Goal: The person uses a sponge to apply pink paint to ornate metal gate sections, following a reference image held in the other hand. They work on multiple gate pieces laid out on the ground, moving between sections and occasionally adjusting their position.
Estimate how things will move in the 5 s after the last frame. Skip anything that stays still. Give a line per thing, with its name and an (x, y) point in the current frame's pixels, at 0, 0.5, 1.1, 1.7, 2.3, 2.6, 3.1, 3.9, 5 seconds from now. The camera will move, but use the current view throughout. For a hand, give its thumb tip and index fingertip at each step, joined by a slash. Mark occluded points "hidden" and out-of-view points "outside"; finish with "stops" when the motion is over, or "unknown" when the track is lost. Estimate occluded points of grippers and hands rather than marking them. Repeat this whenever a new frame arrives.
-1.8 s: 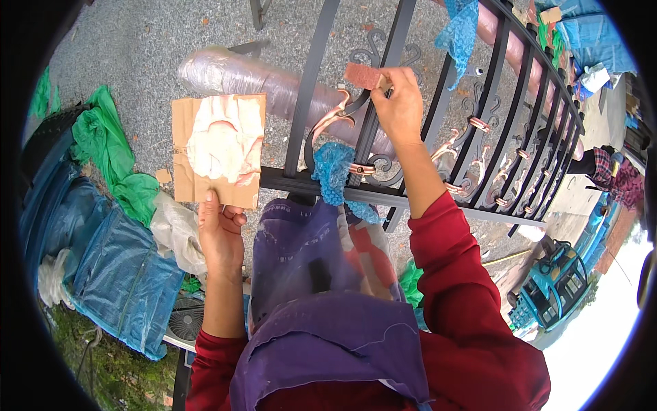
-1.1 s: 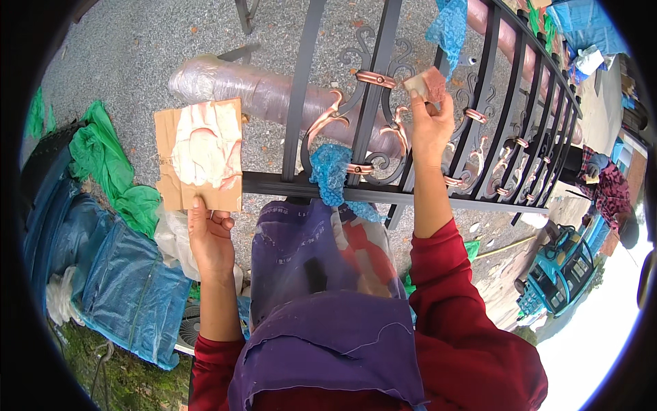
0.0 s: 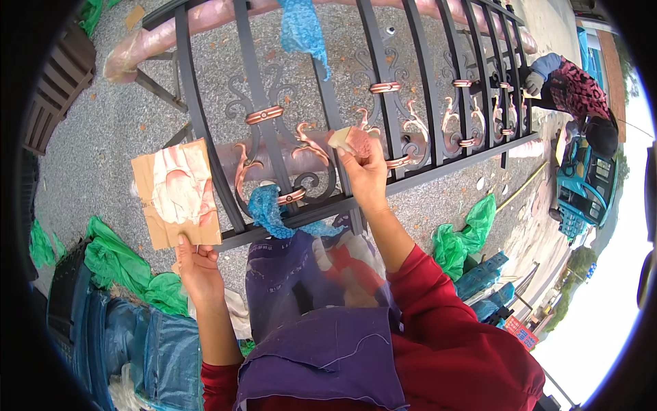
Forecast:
cardboard palette with pink paint: (178, 195) (262, 159) (363, 134) (369, 132) (359, 130) (374, 128) (381, 129) (386, 129) (393, 129)
paint-stained sponge: (350, 142) (442, 150) (482, 92) (471, 81) (488, 97) (470, 91) (473, 93) (481, 107) (475, 111)
left hand: (178, 239)/(186, 231) (258, 211)/(262, 205) (368, 177)/(362, 170) (376, 174)/(368, 168) (365, 176)/(362, 170) (378, 171)/(373, 165) (387, 168)/(383, 167) (391, 168)/(386, 164) (396, 167)/(392, 165)
right hand: (341, 151)/(348, 141) (435, 157)/(440, 148) (477, 98)/(478, 93) (468, 87)/(472, 85) (478, 101)/(480, 98) (473, 100)/(476, 94) (477, 103)/(477, 97) (479, 116)/(481, 115) (474, 122)/(478, 121)

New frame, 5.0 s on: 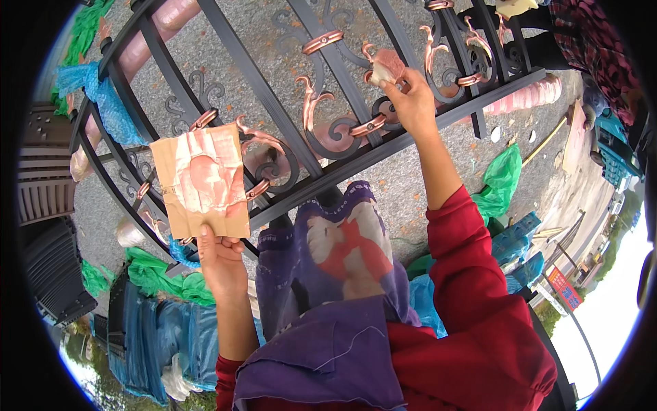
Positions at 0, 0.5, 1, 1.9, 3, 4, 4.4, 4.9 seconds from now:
cardboard palette with pink paint: (201, 183) (203, 183) (200, 186) (199, 192) (190, 208) (189, 216) stops
paint-stained sponge: (386, 68) (392, 117) (408, 113) (388, 120) (333, 122) (326, 116) (324, 109) (334, 93)
left hand: (200, 229)/(209, 221) (202, 230)/(212, 219) (202, 232)/(211, 221) (202, 238)/(210, 225) (196, 251)/(203, 239) (194, 257)/(201, 246) stops
right hand: (387, 86)/(397, 81) (390, 130)/(397, 120) (399, 127)/(406, 121) (385, 133)/(392, 124) (338, 126)/(333, 117) (334, 123)/(333, 110) (331, 120)/(333, 104) (334, 113)/(339, 100)

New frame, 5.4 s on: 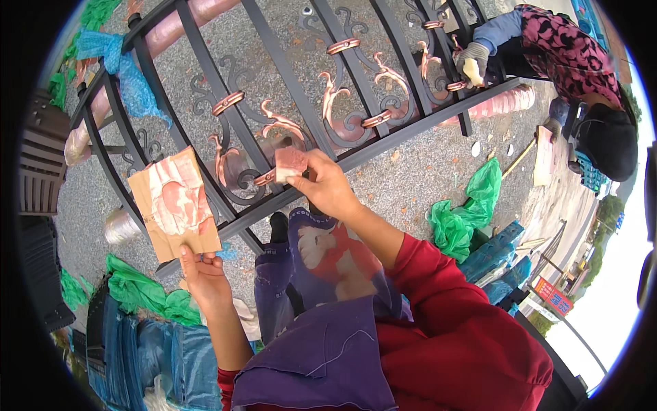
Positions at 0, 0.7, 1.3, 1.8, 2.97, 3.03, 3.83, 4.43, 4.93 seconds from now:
cardboard palette with pink paint: (176, 204) (151, 188) (124, 283) (166, 346) (105, 279) (100, 277) (94, 265) (104, 263) (105, 263)
paint-stained sponge: (291, 164) (340, 181) (345, 212) (280, 249) (252, 190) (247, 210) (261, 163) (258, 152) (257, 157)
left hand: (182, 249)/(189, 240) (159, 247)/(165, 232) (149, 316)/(151, 303) (183, 362)/(188, 355) (116, 305)/(122, 300) (111, 302)/(117, 297) (101, 292)/(108, 289) (110, 291)/(117, 289) (111, 292)/(117, 289)
right hand: (296, 180)/(298, 162) (343, 203)/(348, 183) (348, 234)/(351, 214) (285, 265)/(287, 246) (243, 209)/(251, 208) (240, 223)/(247, 220) (253, 169)/(259, 155) stops

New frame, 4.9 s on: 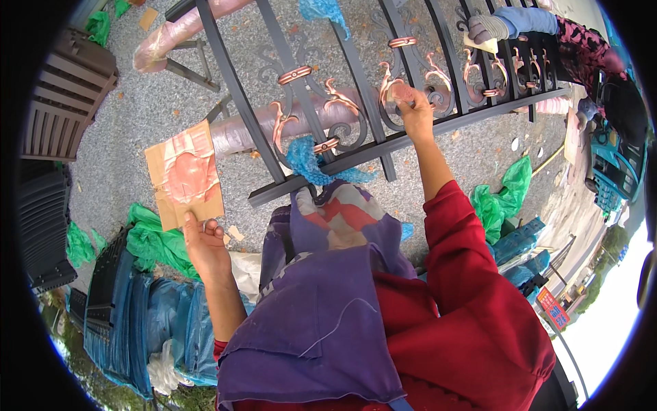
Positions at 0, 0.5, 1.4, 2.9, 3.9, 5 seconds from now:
cardboard palette with pink paint: (185, 176) (188, 176) (188, 183) (188, 181) (186, 193) (125, 225)
paint-stained sponge: (401, 94) (387, 98) (361, 94) (329, 65) (342, 40) (188, 217)
left hand: (185, 216)/(193, 213) (189, 215)/(197, 212) (192, 221)/(199, 216) (192, 222)/(197, 214) (191, 232)/(197, 223) (136, 251)/(141, 245)
right hand: (399, 102)/(402, 91) (382, 104)/(383, 93) (358, 100)/(362, 91) (337, 75)/(343, 70) (337, 55)/(346, 52) (194, 234)/(193, 213)

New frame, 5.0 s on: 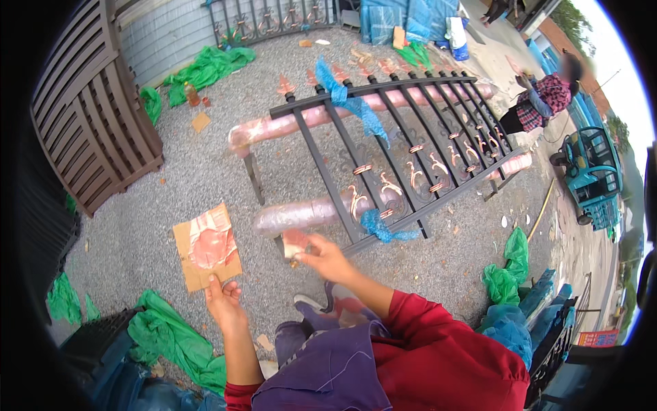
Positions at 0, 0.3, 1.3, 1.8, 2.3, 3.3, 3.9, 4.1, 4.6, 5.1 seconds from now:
cardboard palette with pink paint: (207, 247) (222, 208) (204, 162) (183, 158) (185, 162) (181, 164) (169, 181) (159, 192) (140, 247) (139, 229)
paint-stained sponge: (295, 242) (260, 249) (208, 219) (195, 211) (197, 217) (189, 219) (185, 236) (179, 243) (171, 285) (168, 273)
left hand: (210, 276)/(214, 275) (219, 238)/(225, 237) (190, 186)/(199, 184) (174, 183)/(183, 179) (175, 189)/(182, 184) (173, 189)/(179, 184) (160, 209)/(166, 203) (154, 219)/(161, 216) (144, 275)/(152, 271) (143, 252)/(152, 252)
right hand: (297, 257)/(298, 241) (267, 264)/(269, 248) (242, 232)/(246, 218) (336, 234)/(328, 230) (504, 244)/(376, 200) unknown

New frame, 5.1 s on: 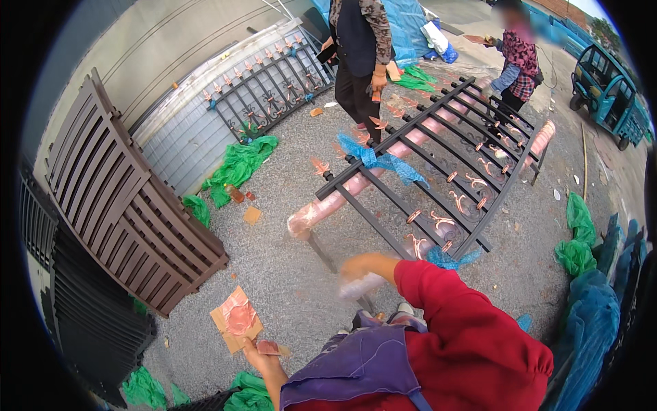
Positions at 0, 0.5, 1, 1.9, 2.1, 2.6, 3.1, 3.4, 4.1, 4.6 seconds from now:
cardboard palette with pink paint: (236, 319) (254, 295) (222, 277) (237, 261) (241, 253) (239, 253) (228, 259) (232, 248) (257, 229) (361, 210)
paint-stained sponge: (271, 348) (284, 332) (244, 312) (257, 294) (262, 288) (261, 285) (247, 293) (247, 285) (264, 278) (367, 260)
black ornate metal gate panel: (447, 164) (450, 163) (421, 151) (428, 126) (447, 104) (464, 95) (464, 125) (462, 134) (450, 157) (450, 157)
left hand: (244, 336)/(252, 334) (254, 318)/(259, 316) (224, 296)/(227, 295) (238, 278)/(240, 274) (241, 272)/(243, 267) (240, 271)/(243, 267) (226, 276)/(232, 276) (227, 267)/(232, 268) (248, 249)/(252, 253) (352, 230)/(355, 231)
right hand: (350, 279)/(346, 273) (394, 252)/(397, 246) (378, 234)/(387, 222) (394, 208)/(404, 205) (413, 170)/(423, 170) (526, 144)/(509, 147) (452, 209)/(443, 212) (439, 216)/(430, 218) (375, 234)/(366, 236) (409, 258)/(407, 255)

